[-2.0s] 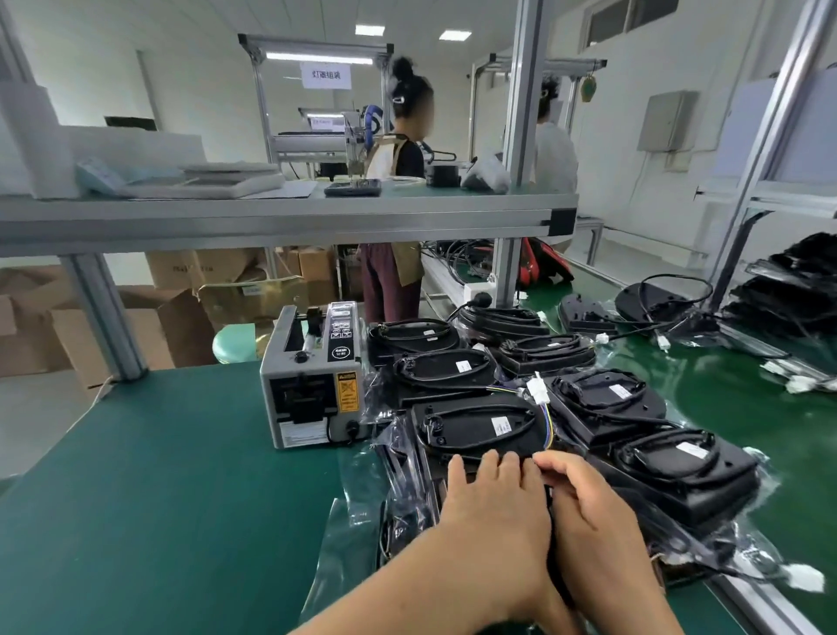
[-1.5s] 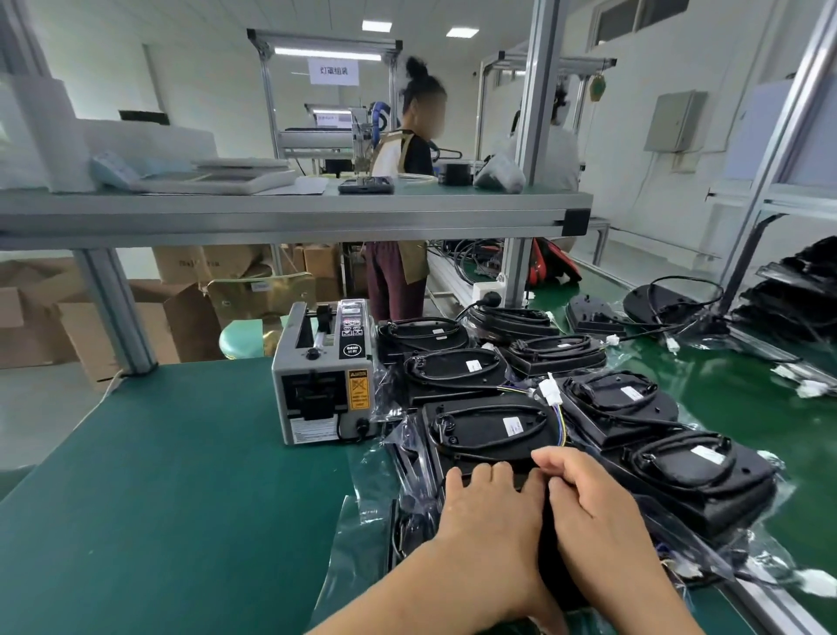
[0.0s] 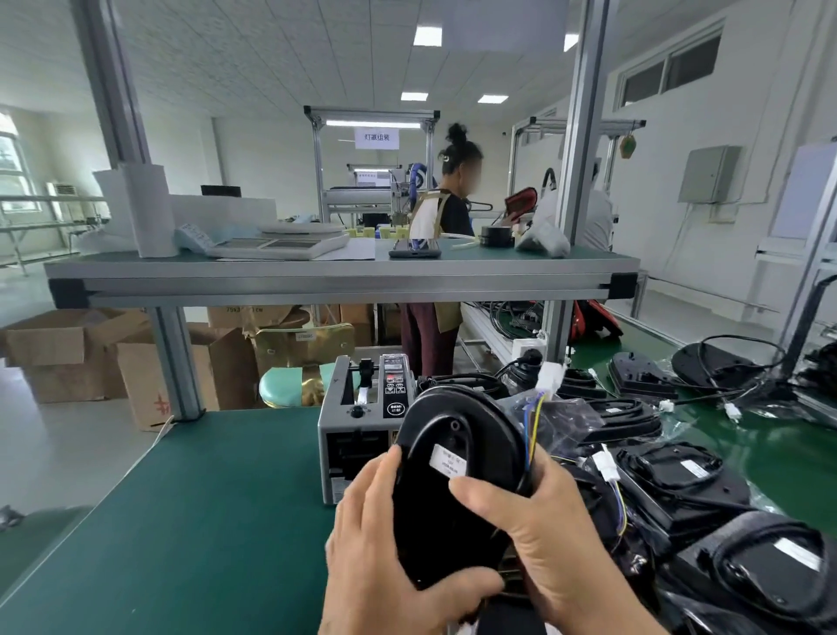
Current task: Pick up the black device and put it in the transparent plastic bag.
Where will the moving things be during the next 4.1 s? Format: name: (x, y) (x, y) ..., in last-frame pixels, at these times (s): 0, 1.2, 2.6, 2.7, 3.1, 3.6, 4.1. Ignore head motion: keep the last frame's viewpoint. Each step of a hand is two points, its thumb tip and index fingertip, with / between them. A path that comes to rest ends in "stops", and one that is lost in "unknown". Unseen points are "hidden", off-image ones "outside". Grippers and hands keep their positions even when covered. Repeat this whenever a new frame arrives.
black oval lamp device with cable: (458, 484) (462, 512) (470, 518) (484, 498) (483, 490) (480, 495) (472, 498)
transparent plastic bag: (560, 429) (461, 416) (456, 439) (474, 407) (475, 401) (466, 407) (457, 416)
left hand: (493, 583)/(400, 432) (502, 500)/(507, 492) (426, 440)/(418, 432) (343, 401)/(348, 405) (348, 456)/(350, 466) (361, 450)/(357, 453) (369, 443)/(365, 463)
right hand: (451, 513)/(454, 449) (434, 532)/(427, 473) (468, 564)/(450, 450) (471, 539)/(472, 428) (448, 535)/(480, 417) (466, 561)/(472, 436) (454, 549)/(447, 443)

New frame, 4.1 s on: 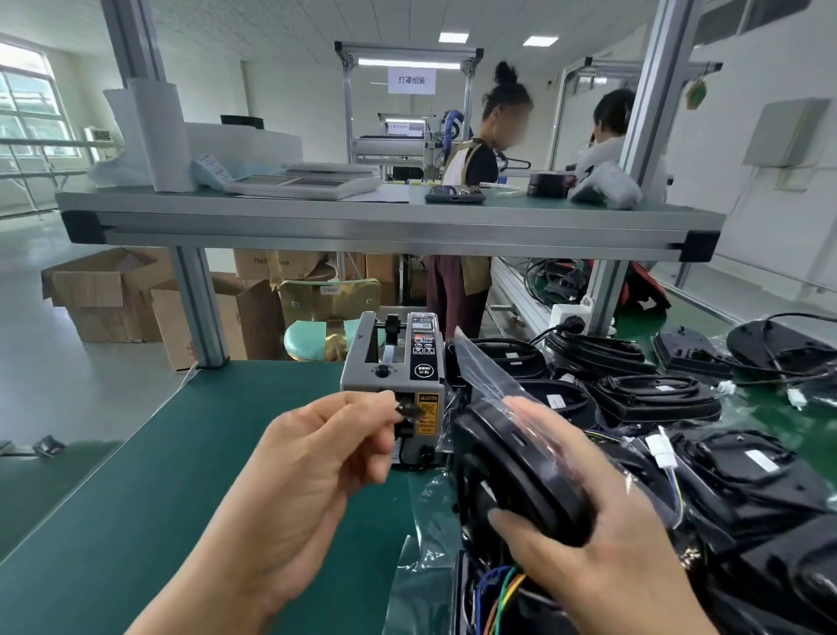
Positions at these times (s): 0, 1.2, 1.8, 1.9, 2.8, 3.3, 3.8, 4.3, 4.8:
black oval lamp device with cable: (517, 482) (498, 495) (494, 494) (493, 493) (471, 499) (447, 542) (368, 580) hidden hidden
transparent plastic bag: (504, 386) (484, 428) (480, 426) (480, 426) (469, 430) (504, 403) (438, 542) hidden hidden
left hand: (400, 411)/(393, 433) (488, 452)/(478, 448) (484, 442)/(474, 448) (483, 443)/(473, 449) (497, 490)/(444, 393) (426, 565)/(426, 455) (356, 616)/(392, 499) unknown
right hand: (491, 535)/(491, 417) (471, 538)/(477, 404) (470, 524)/(477, 399) (468, 526)/(476, 399) (442, 540)/(462, 406) (510, 619)/(488, 426) outside/(359, 529) unknown

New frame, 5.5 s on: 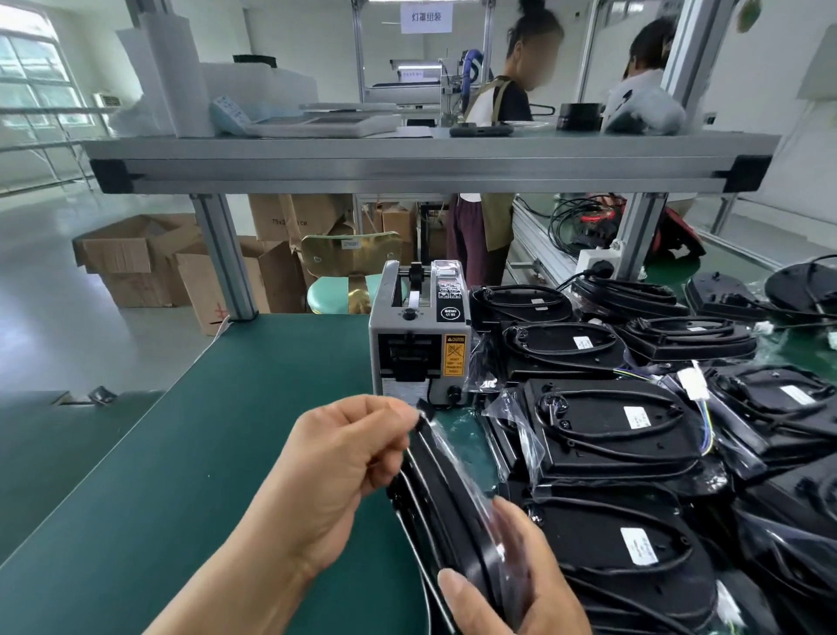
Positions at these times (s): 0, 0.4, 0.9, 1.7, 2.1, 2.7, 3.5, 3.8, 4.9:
black oval lamp device with cable: hidden (452, 567) (456, 572) (453, 536) (454, 526) (451, 513) (449, 530) (473, 554) (447, 515)
transparent plastic bag: hidden (482, 554) (494, 566) (477, 515) (478, 512) (478, 508) (476, 517) (502, 559) (471, 492)
small black tape piece: hidden (454, 477) (452, 477) (473, 544) hidden hidden hidden hidden hidden

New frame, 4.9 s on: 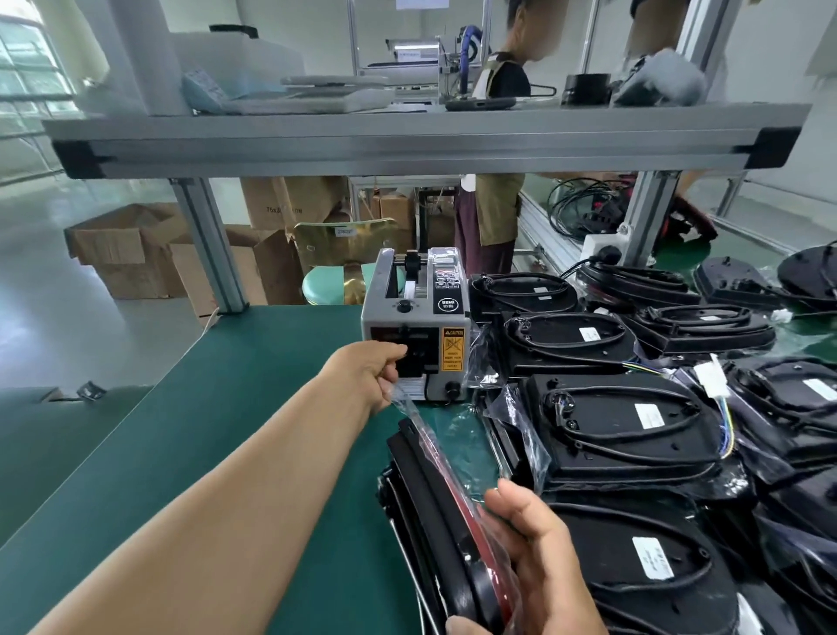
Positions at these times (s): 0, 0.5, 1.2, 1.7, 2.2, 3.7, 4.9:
black oval lamp device with cable: (445, 530) (434, 540) (442, 542) (446, 546) (447, 551) (482, 486) (484, 505)
transparent plastic bag: (471, 504) (461, 503) (431, 424) (432, 425) (429, 425) (517, 348) (518, 427)
left hand: (408, 353)/(396, 356) (411, 439)/(403, 447) (410, 431)/(398, 438) (423, 428)/(406, 426) (423, 422)/(412, 411) (385, 354)/(389, 362) (426, 405)/(409, 439)
right hand: outside/(467, 506) (418, 567)/(452, 445) (443, 413)/(451, 441) (443, 413)/(453, 441) (439, 414)/(451, 444) (474, 425)/(472, 412) (464, 586)/(482, 463)

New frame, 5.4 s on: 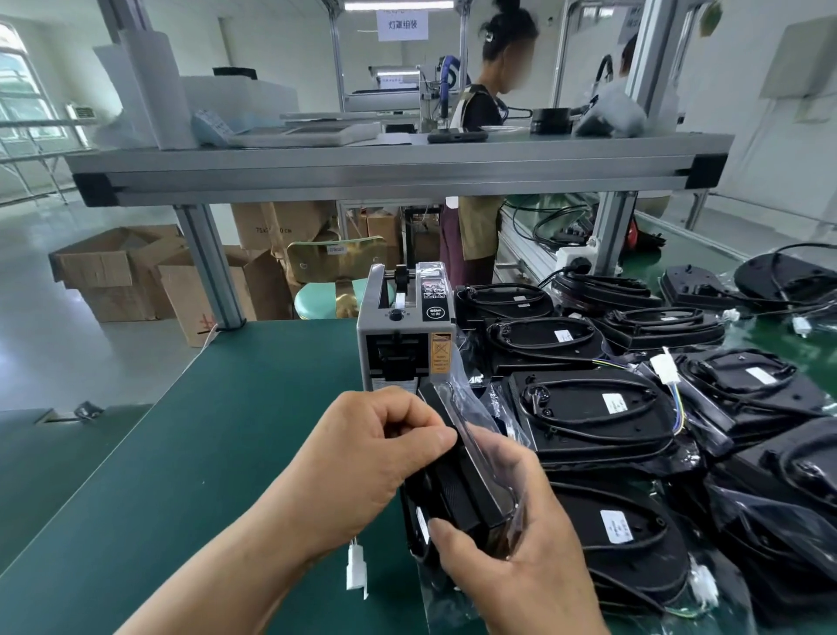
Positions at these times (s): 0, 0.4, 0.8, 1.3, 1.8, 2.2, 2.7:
black oval lamp device with cable: (458, 487) (458, 487) (459, 488) (458, 489) (460, 483) (463, 480) (413, 476)
transparent plastic bag: (477, 426) (476, 425) (478, 428) (477, 430) (481, 427) (487, 419) (413, 451)
left hand: (457, 431)/(447, 451) (456, 436)/(446, 448) (462, 444)/(446, 452) (460, 456)/(438, 426) (471, 441)/(439, 425) (436, 416)/(416, 389) (439, 473)/(440, 447)
right hand: (435, 550)/(450, 443) (431, 550)/(446, 444) (430, 552)/(448, 442) (429, 558)/(447, 443) (438, 553)/(455, 442) (446, 561)/(462, 449) (424, 557)/(434, 483)

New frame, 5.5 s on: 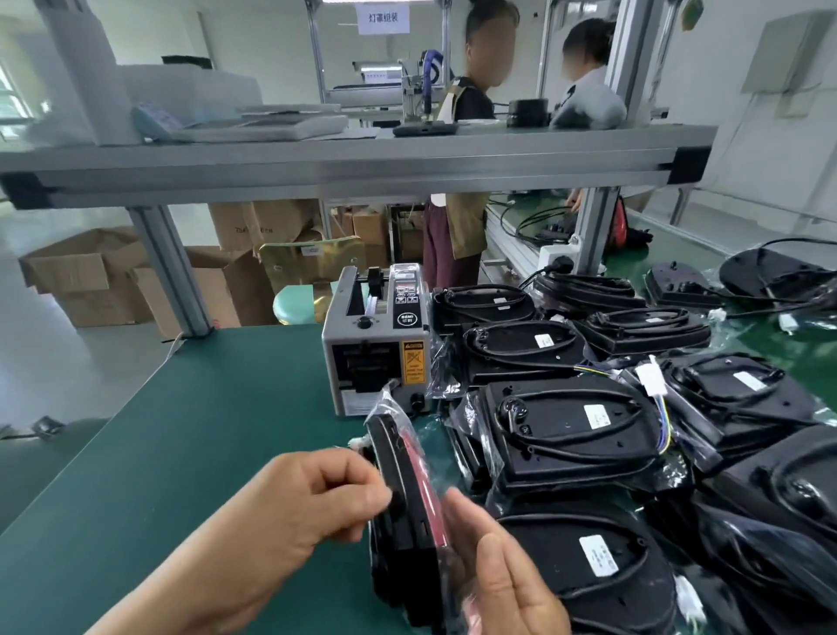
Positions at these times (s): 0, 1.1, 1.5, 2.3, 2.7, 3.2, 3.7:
black oval lamp device with cable: (408, 517) (403, 539) (402, 534) (404, 531) (415, 527) (401, 517) (406, 508)
transparent plastic bag: (432, 491) (421, 503) (417, 504) (417, 495) (397, 422) (396, 433) (415, 435)
left hand: (390, 512)/(374, 524) (422, 519)/(403, 539) (410, 527)/(399, 539) (436, 526)/(401, 519) (437, 558)/(399, 516) (422, 557)/(403, 520) (361, 364)/(360, 373)
right hand: (499, 473)/(480, 441) (480, 546)/(444, 504) (478, 548)/(443, 506) (462, 563)/(427, 537) (363, 456)/(406, 414) (366, 472)/(413, 433) (377, 459)/(419, 441)

